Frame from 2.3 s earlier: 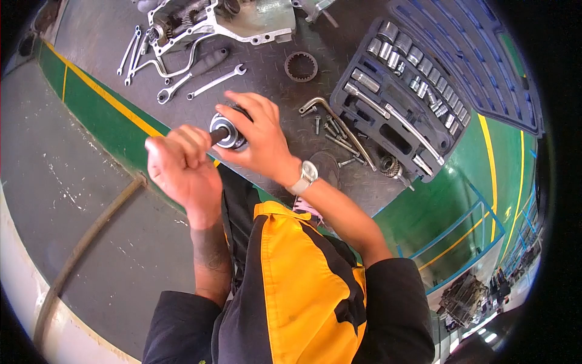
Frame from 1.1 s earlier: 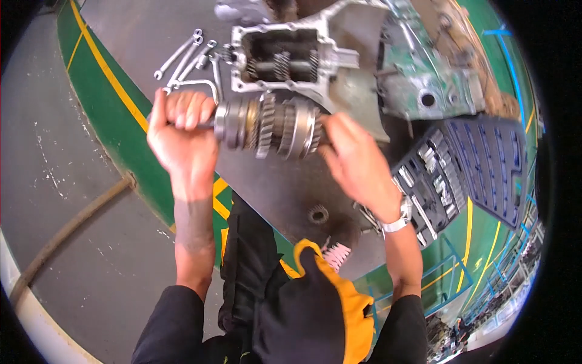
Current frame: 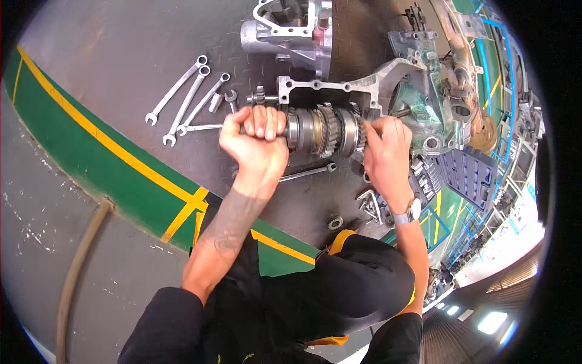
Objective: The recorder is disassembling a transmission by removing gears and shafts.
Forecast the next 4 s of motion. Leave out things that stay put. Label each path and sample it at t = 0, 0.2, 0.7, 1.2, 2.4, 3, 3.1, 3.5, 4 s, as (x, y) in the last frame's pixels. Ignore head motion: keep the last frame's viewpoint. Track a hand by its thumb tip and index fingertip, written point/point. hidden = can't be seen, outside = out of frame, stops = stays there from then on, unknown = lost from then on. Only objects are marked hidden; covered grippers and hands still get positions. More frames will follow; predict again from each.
long splined main shaft with gear stack: (320, 130) (327, 160) (331, 154) (328, 125) (324, 113) (337, 124) (333, 124) (321, 115) (322, 118)
left hand: (242, 107)/(242, 132) (242, 133)/(244, 163) (247, 125)/(247, 154) (241, 102)/(244, 127) (284, 109)/(279, 110) (288, 87)/(276, 93) (282, 91)/(267, 100) (266, 87)/(253, 100) (257, 82)/(245, 92)
right hand: (371, 142)/(367, 122) (375, 170)/(372, 150) (381, 168)/(376, 146) (377, 135)/(371, 113) (379, 126)/(375, 109) (397, 121)/(390, 106) (386, 125)/(384, 115) (376, 119)/(380, 112) (365, 126)/(370, 99)

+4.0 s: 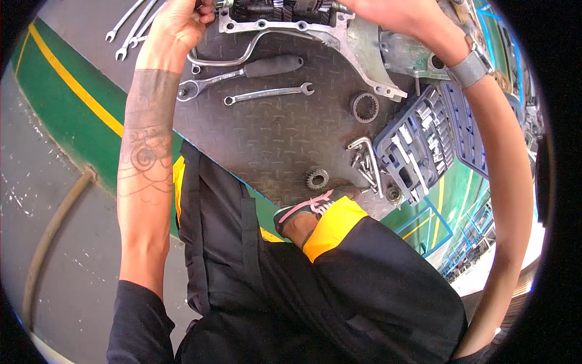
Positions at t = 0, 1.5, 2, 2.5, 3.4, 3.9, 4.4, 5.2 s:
long splined main shaft with gear stack: (286, 5) outside outside outside outside outside outside outside
left hand: outside outside outside (314, 24)/outside (254, 16)/outside (238, 12)/outside (236, 3)/outside outside

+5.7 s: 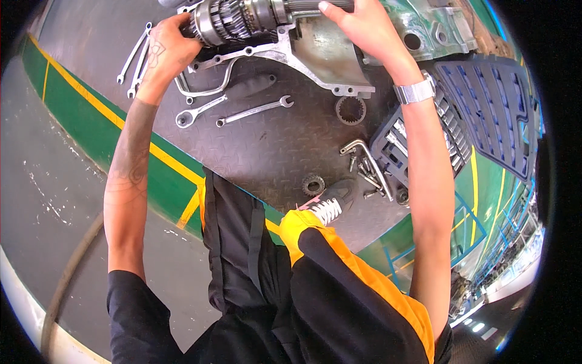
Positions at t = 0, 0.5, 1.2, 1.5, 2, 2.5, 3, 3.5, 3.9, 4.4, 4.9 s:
long splined main shaft with gear stack: (241, 16) (242, 16) (239, 19) (241, 18) (247, 13) (245, 12) (237, 21) (236, 21) (215, 21) (239, 19) (233, 20)
left hand: (194, 34)/(194, 17) (192, 28)/(191, 14) (190, 23)/(189, 8) (190, 26)/(190, 6) (192, 30)/(188, 14) (196, 35)/(192, 22) (200, 41)/(189, 28) (200, 42)/(188, 31) (176, 39)/(169, 29) (193, 31)/(187, 15) (186, 32)/(179, 18)
right hand: (325, 6)/outside (325, 6)/(338, 9) outside/(339, 9) outside/(341, 2) outside/(341, 3) outside/(337, 3) outside outside outside outside outside

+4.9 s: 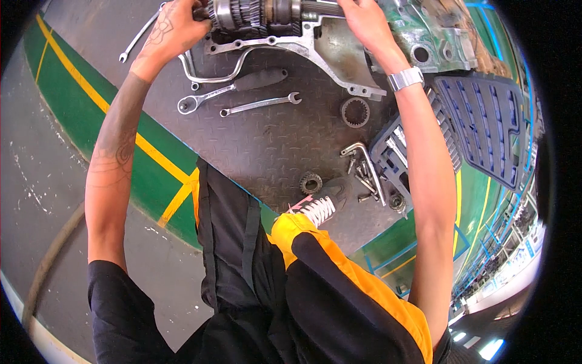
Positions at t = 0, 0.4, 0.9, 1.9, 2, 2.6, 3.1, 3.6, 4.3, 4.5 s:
long splined main shaft with gear stack: (258, 12) (245, 12) (334, 127) (283, 195) (251, 157) (253, 24) (262, 25) (250, 25) (265, 31) (270, 31)
left hand: (210, 15)/(205, 0) (229, 58)/(222, 28) (329, 196)/(316, 130) (111, 101)/(142, 205) (50, 100)/(87, 179) (196, 16)/(194, 9) (220, 26)/(213, 26) (209, 26)/(202, 26) (228, 41)/(225, 35) (230, 42)/(227, 35)

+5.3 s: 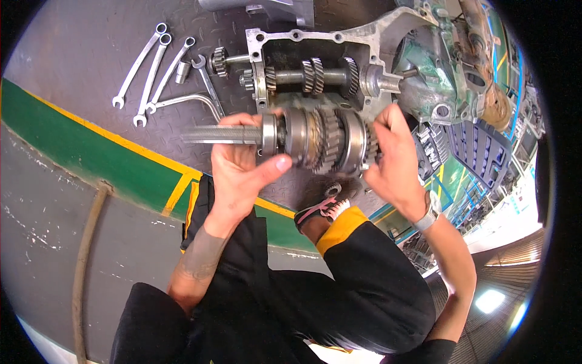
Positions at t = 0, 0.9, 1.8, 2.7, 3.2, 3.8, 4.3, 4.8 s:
long splined main shaft with gear stack: (314, 140) (308, 75) (311, 69) (363, 203) (332, 220) (330, 205) (326, 211) (347, 219)
short input shaft with gear head: (395, 191) (395, 191) (395, 191) (395, 191) (395, 191) (395, 191) (380, 204) (374, 199)
left hand: (293, 162)/(257, 116) (277, 87)/(263, 63) (273, 80)/(265, 60) (374, 234)/(351, 182) (349, 242)/(346, 223) (309, 241)/(310, 255) (331, 267)/(312, 283) (367, 273)/(345, 288)
right hand: (378, 154)/(380, 142) (378, 86)/(370, 69) (387, 79)/(374, 60) (370, 210)/(379, 200) (318, 216)/(327, 198) (372, 192)/(385, 184) (372, 196)/(381, 193) (362, 195)/(366, 195)

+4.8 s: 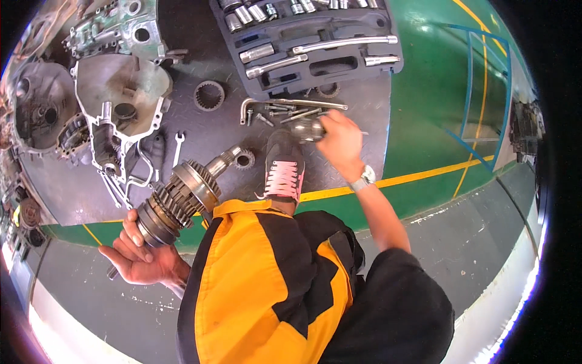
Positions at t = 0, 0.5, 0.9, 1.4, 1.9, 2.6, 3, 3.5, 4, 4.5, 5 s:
long splined main shaft with gear stack: (177, 202) (198, 188) (186, 191) (193, 185) (190, 185) (193, 186) (191, 191) (195, 193) (187, 191) (198, 205) (209, 208)
short input shaft with gear head: (314, 130) (335, 126) (335, 126) (335, 126) (335, 126) (335, 126) (331, 129) (330, 137) (320, 144) stops
thin bronze synchronizer ring: (328, 89) (328, 89) (345, 93) (326, 121) (326, 135) (348, 127) (326, 129) (325, 137) (318, 140) (310, 143) (310, 143)
small steel gear: (244, 159) (244, 159) (244, 159) (244, 159) (244, 159) (244, 159) (244, 159) (244, 159) (244, 159) (247, 158) (239, 181)
left hand: (100, 242)/(132, 262) (119, 215)/(149, 238) (119, 221)/(146, 240) (143, 208)/(169, 223) (139, 205)/(161, 221) (148, 198)/(168, 216) (154, 194)/(175, 212) (160, 196)/(182, 215) (142, 204)/(165, 220) (141, 231)/(162, 247) (151, 231)/(172, 248)
right hand: (323, 132)/(325, 128) (339, 110)/(355, 92) (338, 99)/(356, 86) (324, 133)/(327, 108) (325, 141)/(324, 120) (333, 128)/(346, 104) (333, 133)/(334, 110) (328, 137)/(330, 114) (287, 155)/(283, 127) (244, 149)/(234, 153) (241, 187)/(230, 158)

